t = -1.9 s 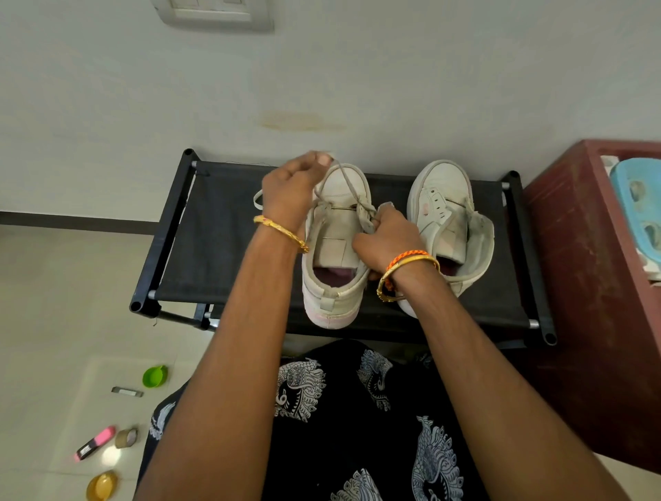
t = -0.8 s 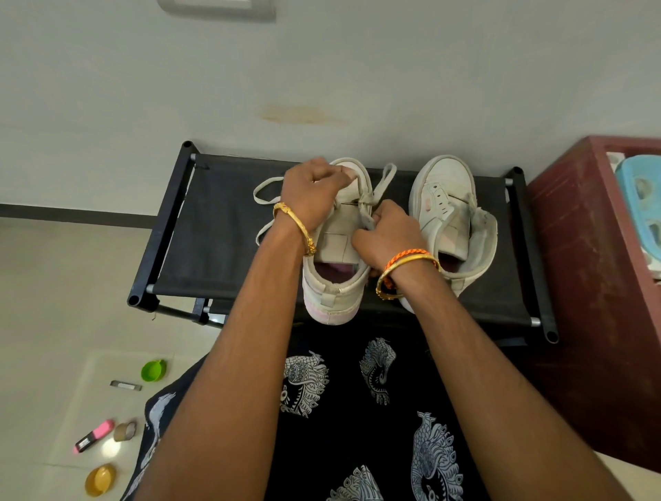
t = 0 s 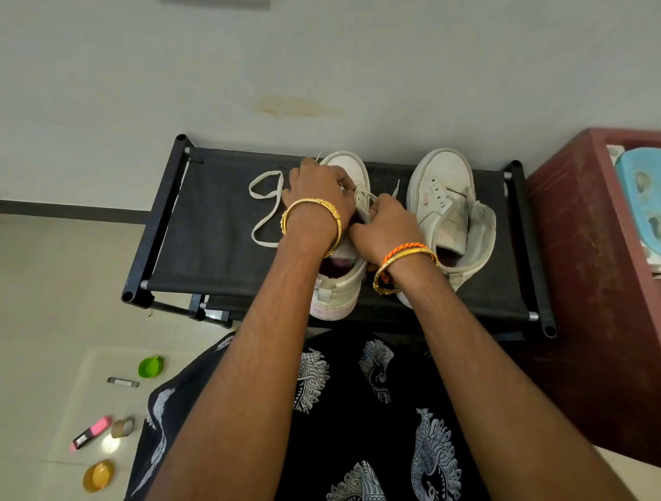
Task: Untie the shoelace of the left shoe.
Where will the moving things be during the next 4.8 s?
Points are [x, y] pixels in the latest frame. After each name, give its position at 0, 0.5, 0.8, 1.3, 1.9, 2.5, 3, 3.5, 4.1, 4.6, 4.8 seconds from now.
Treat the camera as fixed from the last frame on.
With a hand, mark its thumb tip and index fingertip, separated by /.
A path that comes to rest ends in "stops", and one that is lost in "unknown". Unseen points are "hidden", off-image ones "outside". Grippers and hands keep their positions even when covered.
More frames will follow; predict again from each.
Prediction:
flat off-white shoelace: [310, 189] [345, 171] [327, 168] [311, 187] [327, 172] [300, 182] [287, 185] [304, 182] [289, 184] [303, 178] [337, 160]
left hand: [347, 185]/[346, 180] [343, 157]/[347, 152] [322, 143]/[323, 133] [350, 189]/[348, 184] [330, 148]/[333, 143] [337, 218]/[321, 192] [313, 210]/[327, 191] [314, 209]/[319, 183] [319, 207]/[321, 185] [318, 207]/[315, 182] [318, 207]/[316, 183]
right hand: [347, 224]/[365, 211] [351, 224]/[364, 216] [350, 224]/[363, 215] [349, 224]/[364, 216] [353, 223]/[364, 215] [339, 192]/[331, 180] [328, 189]/[336, 183] [355, 155]/[354, 148] [337, 183]/[338, 179] [331, 154]/[331, 148] [360, 115]/[365, 110]

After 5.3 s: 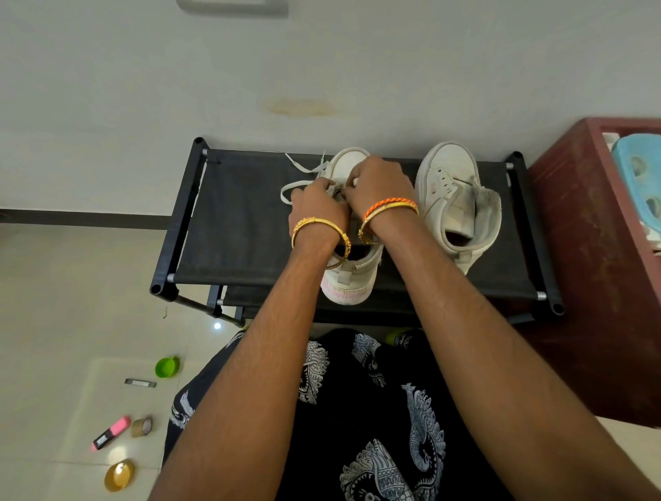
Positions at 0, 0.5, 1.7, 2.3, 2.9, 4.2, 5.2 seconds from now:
white sneaker: [455, 207] [455, 207] [455, 207] [455, 207] [455, 207] [455, 207] [454, 223]
flat off-white shoelace: [322, 178] [346, 160] [341, 164] [337, 169] [337, 169] [439, 132] [608, 198]
left hand: [336, 197]/[332, 181] [333, 200]/[329, 180] [332, 200]/[327, 180] [333, 197]/[330, 183] [334, 194]/[328, 179] [367, 126]/[376, 133] [533, 241]/[493, 237]
right hand: [350, 180]/[352, 175] [362, 146]/[361, 140] [358, 149]/[360, 145] [343, 181]/[345, 176] [351, 180]/[350, 176] [481, 81]/[505, 93] outside

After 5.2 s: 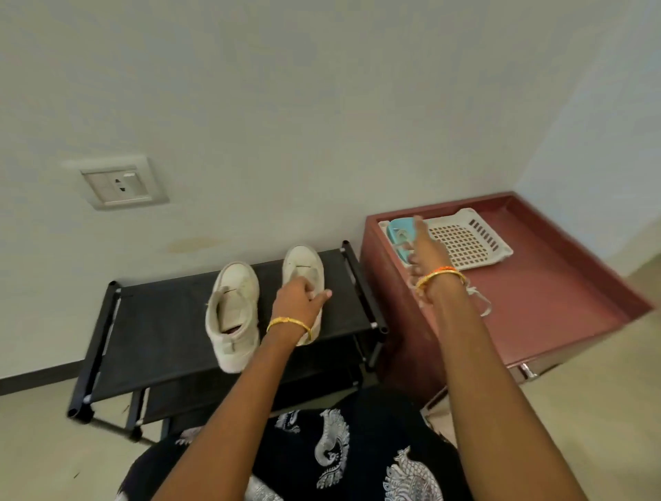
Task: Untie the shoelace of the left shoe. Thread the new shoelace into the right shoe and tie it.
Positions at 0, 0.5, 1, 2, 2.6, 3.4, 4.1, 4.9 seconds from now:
flat off-white shoelace: [411, 253] [464, 275] [511, 295] stops
thin white shoelace: [418, 254] [418, 254] [418, 254] [410, 226] [335, 268] [316, 256] [329, 264] [319, 263]
left hand: [331, 288]/[315, 293] [324, 290]/[315, 300] [325, 286]/[313, 293] [323, 282]/[318, 287] [318, 249]/[312, 240] [304, 254]/[303, 240] [307, 258]/[301, 261] [307, 263]/[307, 262]

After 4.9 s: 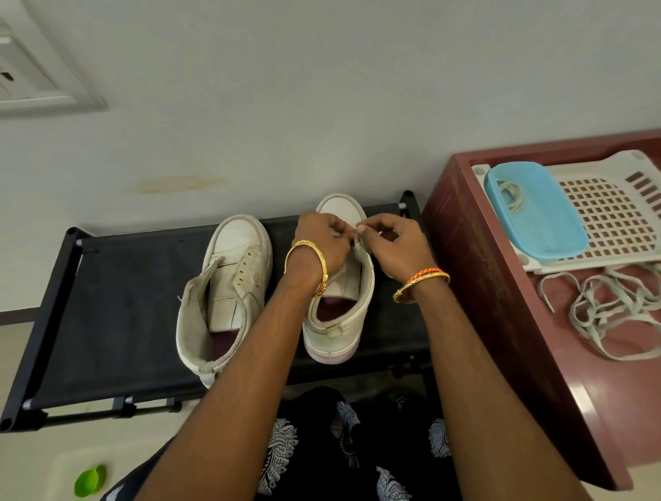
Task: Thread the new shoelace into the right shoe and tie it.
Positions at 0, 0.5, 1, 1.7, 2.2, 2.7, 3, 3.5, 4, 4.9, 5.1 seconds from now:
thin white shoelace: [368, 231] [327, 218] [331, 216] [333, 229] [333, 230] [336, 229] [337, 219] [305, 228] [299, 231] [297, 230] [310, 230]
left hand: [349, 230]/[349, 228] [245, 191]/[250, 187] [323, 207]/[326, 204] [317, 233]/[317, 226] [316, 235]/[316, 226] [318, 233]/[318, 226] [315, 222]/[317, 226] [204, 217]/[204, 236] [133, 257]/[108, 253] [237, 224]/[233, 212] [268, 227]/[271, 201]
right hand: [358, 229]/[355, 225] [354, 236]/[361, 214] [333, 206]/[329, 200] [337, 220]/[334, 214] [338, 222]/[337, 219] [338, 228]/[329, 225] [337, 227]/[333, 210] [353, 239]/[353, 210] [360, 273]/[365, 246] [366, 228]/[366, 238] [406, 218]/[392, 213]

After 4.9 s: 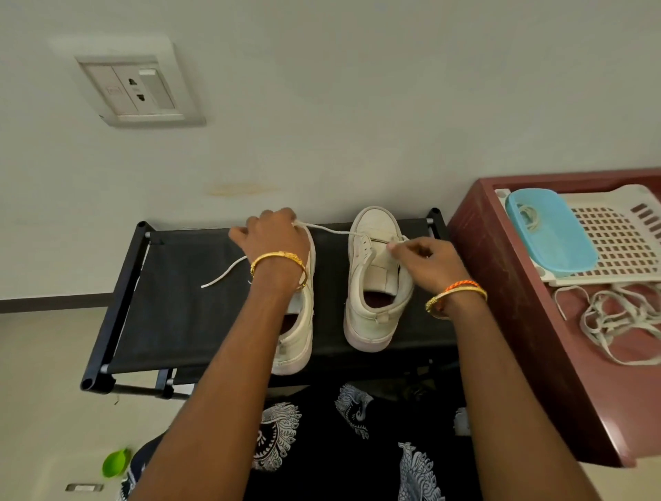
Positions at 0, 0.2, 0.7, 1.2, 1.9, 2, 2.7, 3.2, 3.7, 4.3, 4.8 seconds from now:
thin white shoelace: [346, 232] [355, 234] [387, 240] [378, 240] [377, 240] [377, 240] [419, 186] [456, 130] [469, 53] [464, 29] [459, 41]
left hand: [293, 225]/[288, 215] [318, 229]/[321, 208] [351, 233]/[348, 238] [355, 231]/[358, 229] [339, 226]/[341, 229] [343, 229]/[344, 229] [379, 63]/[414, 61] outside outside outside outside
right hand: [404, 235]/[403, 244] [437, 229]/[425, 224] [464, 219]/[459, 217] [401, 241]/[398, 239] [408, 229]/[406, 228] [411, 228]/[409, 228] [519, 76]/[496, 59] outside outside outside outside

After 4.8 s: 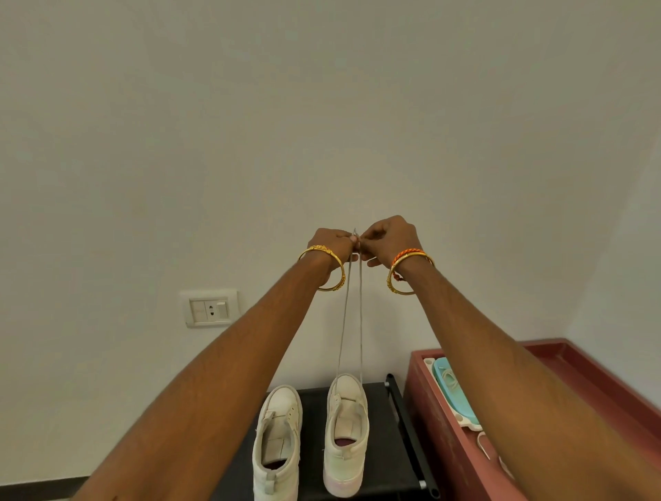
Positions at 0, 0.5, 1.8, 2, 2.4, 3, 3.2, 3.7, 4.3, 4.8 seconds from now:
thin white shoelace: [352, 308] [368, 405] [349, 399] [345, 399] [348, 403] [348, 405] [348, 405] [344, 401] [327, 403] [348, 401]
left hand: [350, 239]/[360, 245] [301, 342]/[293, 318] [332, 403]/[326, 393] [332, 402]/[334, 396] [334, 400]/[335, 397] [334, 402]/[335, 399] [334, 401]/[335, 399] [331, 398]/[331, 399] [288, 387]/[280, 376] [331, 397]/[333, 394]
right hand: [360, 240]/[362, 241] [398, 325]/[396, 329] [359, 399]/[354, 395] [353, 396]/[347, 393] [347, 401]/[348, 399] [345, 403]/[345, 402] [344, 405]/[344, 403] [343, 406]/[344, 391] [361, 413]/[365, 404] [359, 410]/[363, 405]

